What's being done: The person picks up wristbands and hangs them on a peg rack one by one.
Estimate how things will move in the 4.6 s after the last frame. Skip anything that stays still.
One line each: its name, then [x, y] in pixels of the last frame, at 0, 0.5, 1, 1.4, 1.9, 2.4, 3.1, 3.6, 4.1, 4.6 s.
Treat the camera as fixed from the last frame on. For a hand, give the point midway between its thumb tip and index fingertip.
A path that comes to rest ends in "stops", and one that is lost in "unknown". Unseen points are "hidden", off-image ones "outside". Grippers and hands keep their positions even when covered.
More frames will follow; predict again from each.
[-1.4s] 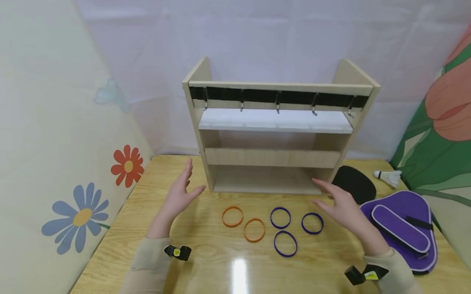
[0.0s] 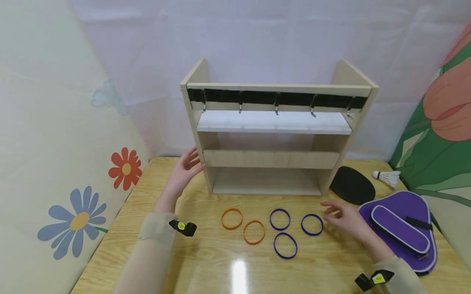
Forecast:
blue wristband: [312, 225] [312, 225] [312, 225] [312, 224] [313, 225] [312, 222] [299, 213] [284, 205] [270, 192] [256, 181]
right hand: [306, 209] [304, 214] [302, 215] [301, 215] [303, 216] [302, 213] [291, 208] [278, 201] [266, 188] [253, 176]

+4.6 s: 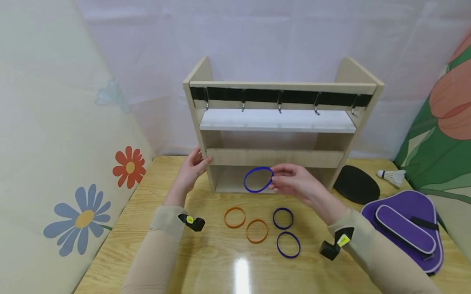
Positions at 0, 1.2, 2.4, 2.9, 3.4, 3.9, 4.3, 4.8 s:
blue wristband: [259, 180] [229, 141] [217, 118] [215, 120] [209, 122] stops
right hand: [255, 175] [229, 141] [214, 126] [212, 128] [208, 133] [216, 145] [227, 156] [242, 172]

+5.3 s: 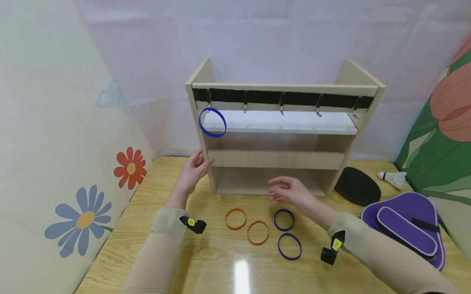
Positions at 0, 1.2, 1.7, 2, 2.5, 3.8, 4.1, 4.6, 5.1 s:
blue wristband: [290, 247] [290, 247] [290, 247] [290, 247] [290, 247] [287, 237] [285, 227] [283, 216] [279, 208]
right hand: [255, 185] [274, 217] [276, 224] [276, 229] [277, 233] [276, 227] [275, 218] [273, 207] [273, 200]

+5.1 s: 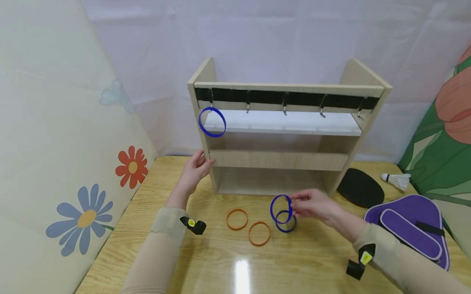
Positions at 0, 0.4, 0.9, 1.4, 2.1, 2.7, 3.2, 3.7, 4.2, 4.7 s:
blue wristband: [281, 209] [280, 203] [277, 188] [273, 172] [266, 147] [257, 129] [256, 119] [253, 121] [251, 123] [249, 123]
right hand: [275, 201] [273, 194] [271, 182] [270, 168] [262, 147] [254, 134] [252, 127] [251, 129] [246, 133] [245, 136]

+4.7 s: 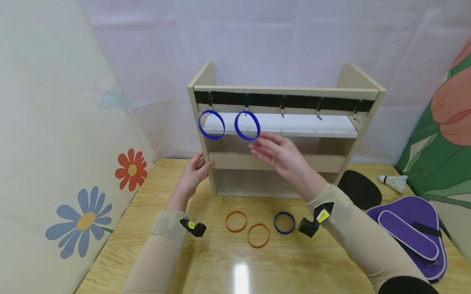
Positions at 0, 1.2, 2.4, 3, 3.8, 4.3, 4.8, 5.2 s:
right hand: [243, 138] [260, 161] [271, 197] [275, 206] [275, 213] [274, 217] stops

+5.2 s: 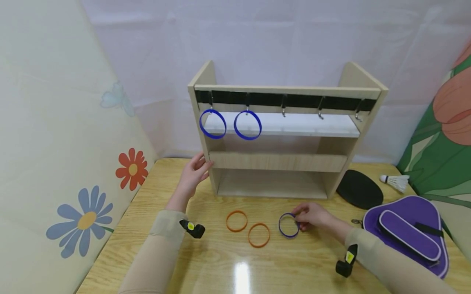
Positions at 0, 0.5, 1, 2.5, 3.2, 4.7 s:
blue wristband: [288, 225] [290, 219] [291, 211] [302, 174] [302, 154] [291, 122]
right hand: [278, 217] [279, 212] [282, 204] [297, 170] [298, 157] [285, 130]

